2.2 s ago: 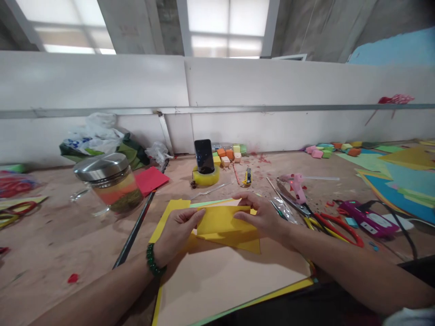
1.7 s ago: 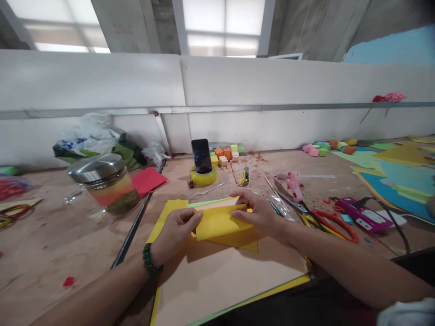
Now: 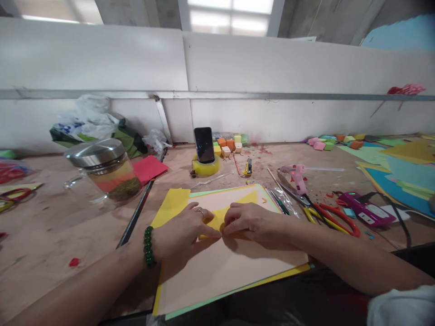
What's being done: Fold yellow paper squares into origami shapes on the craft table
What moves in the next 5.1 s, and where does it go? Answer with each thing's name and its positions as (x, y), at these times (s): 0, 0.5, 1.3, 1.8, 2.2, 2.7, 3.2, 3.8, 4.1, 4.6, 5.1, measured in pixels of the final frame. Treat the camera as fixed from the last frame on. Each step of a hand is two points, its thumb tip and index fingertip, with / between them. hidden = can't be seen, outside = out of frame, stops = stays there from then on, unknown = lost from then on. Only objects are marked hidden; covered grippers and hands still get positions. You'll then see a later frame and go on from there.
yellow origami paper square: (219, 225) (225, 223) (219, 223) (220, 223) (223, 222) (222, 228) (219, 225) (223, 222) (222, 224) (225, 213) (222, 210)
left hand: (216, 238)/(221, 243) (217, 238)/(220, 243) (196, 245)/(201, 258) (192, 246)/(196, 259) (187, 242)/(190, 255) (210, 228)/(215, 204) (212, 241)/(212, 221) (212, 231)/(222, 209) (214, 225)/(222, 212) (213, 248)/(225, 219) (201, 220)/(215, 214)
right hand: (230, 231)/(223, 239) (250, 234)/(256, 240) (243, 232)/(236, 234) (251, 235)/(253, 241) (267, 227)/(265, 235) (255, 223)/(253, 229) (230, 234)/(223, 207) (232, 212)/(230, 209) (237, 208)/(234, 213) (245, 212)/(239, 216) (243, 210)/(239, 216)

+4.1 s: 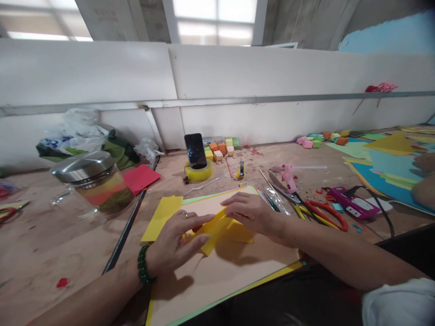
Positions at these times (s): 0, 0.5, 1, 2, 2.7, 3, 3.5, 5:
yellow origami paper square: (214, 229) (216, 219) (213, 216) (211, 215) (211, 219) (213, 217) (217, 213) (214, 213)
left hand: (205, 231)/(214, 217) (206, 255)/(216, 224) (194, 228)/(207, 220) (195, 220)/(197, 206) (185, 244)/(192, 247) (187, 223)/(189, 226) (199, 230)/(210, 233) (195, 217)/(196, 193)
right hand: (228, 212)/(226, 217) (234, 216)/(229, 220) (234, 214)/(230, 220) (228, 215)/(221, 198) (235, 227)/(232, 233) (253, 219)/(253, 230) (229, 216)/(218, 197) (230, 212)/(226, 192)

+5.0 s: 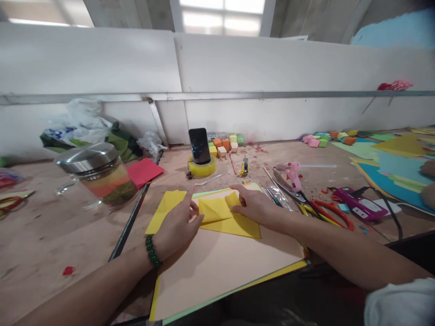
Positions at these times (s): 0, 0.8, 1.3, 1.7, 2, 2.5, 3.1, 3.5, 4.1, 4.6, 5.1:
left hand: (199, 212)/(200, 189) (212, 233)/(204, 237) (201, 207)/(204, 190) (210, 229)/(223, 229) (201, 223)/(210, 222) (202, 208)/(199, 217) (203, 208)/(194, 219) (209, 223)/(215, 224) (199, 208)/(203, 199) (207, 222)/(219, 227) (211, 261)/(212, 257)
right hand: (233, 208)/(229, 189) (248, 217)/(248, 224) (249, 212)/(249, 219) (233, 212)/(226, 212) (240, 214)/(230, 215) (232, 211)/(228, 208) (235, 216)/(225, 199) (237, 226)/(227, 228) (262, 219)/(257, 224) (238, 220)/(231, 223) (238, 235)/(239, 237)

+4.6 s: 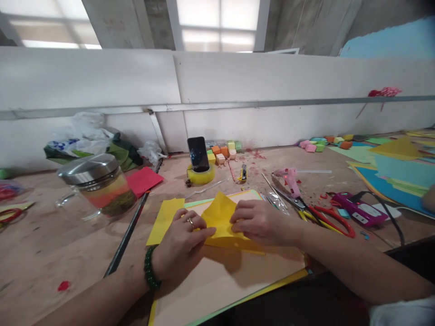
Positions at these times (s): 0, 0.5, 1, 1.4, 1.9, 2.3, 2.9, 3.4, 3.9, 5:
yellow origami paper square: (222, 220) (217, 225) (215, 225) (215, 225) (215, 225) (214, 225) (214, 224) (215, 223) (218, 223) (219, 222)
left hand: (206, 232)/(217, 236) (210, 272)/(212, 268) (211, 272)/(211, 271) (211, 272)/(211, 273) (213, 273)/(219, 265) (211, 273)/(213, 271) (208, 270)/(212, 274) (208, 272)/(211, 274) (208, 268)/(209, 276) (216, 257)/(215, 259)
right hand: (237, 228)/(230, 232) (237, 244)/(238, 246) (225, 232)/(230, 231) (224, 232)/(230, 231) (224, 231)/(229, 231) (226, 229)/(230, 230) (228, 227)/(231, 230) (226, 243)/(225, 222) (241, 229)/(236, 218) (253, 223)/(248, 218)

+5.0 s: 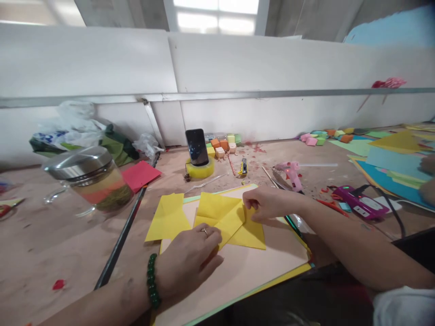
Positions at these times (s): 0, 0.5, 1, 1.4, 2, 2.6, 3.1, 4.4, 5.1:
left hand: (218, 253)/(217, 255) (209, 238)/(216, 226) (216, 245)/(220, 247) (216, 256)/(218, 261) (212, 260)/(215, 266) (212, 259)/(219, 262) (213, 261)/(216, 267) (212, 263)/(222, 261) (217, 261)/(222, 263)
right hand: (254, 218)/(250, 212) (241, 211)/(242, 217) (236, 246)/(231, 249) (239, 233)/(238, 235) (224, 227)/(230, 225) (224, 225)/(231, 225) (225, 225)/(231, 224) (224, 225)/(231, 225) (241, 223)/(229, 214)

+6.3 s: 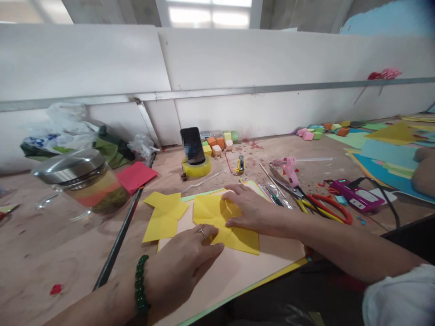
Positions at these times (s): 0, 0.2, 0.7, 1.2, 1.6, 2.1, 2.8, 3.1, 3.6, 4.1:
left hand: (214, 254)/(222, 258) (213, 255)/(221, 259) (214, 254)/(219, 260) (213, 256)/(217, 261) (217, 256)/(222, 266) (216, 256)/(220, 268) (218, 253)/(231, 256) (218, 253)/(230, 256) (218, 256)/(229, 257) (219, 255)/(223, 261)
right hand: (226, 227)/(222, 203) (226, 209)/(230, 210) (219, 218)/(226, 218) (222, 220)/(230, 222) (222, 221)/(226, 215) (221, 222)/(228, 218) (235, 222)/(235, 211) (244, 208)/(245, 202) (229, 234)/(233, 223) (236, 213)/(250, 208)

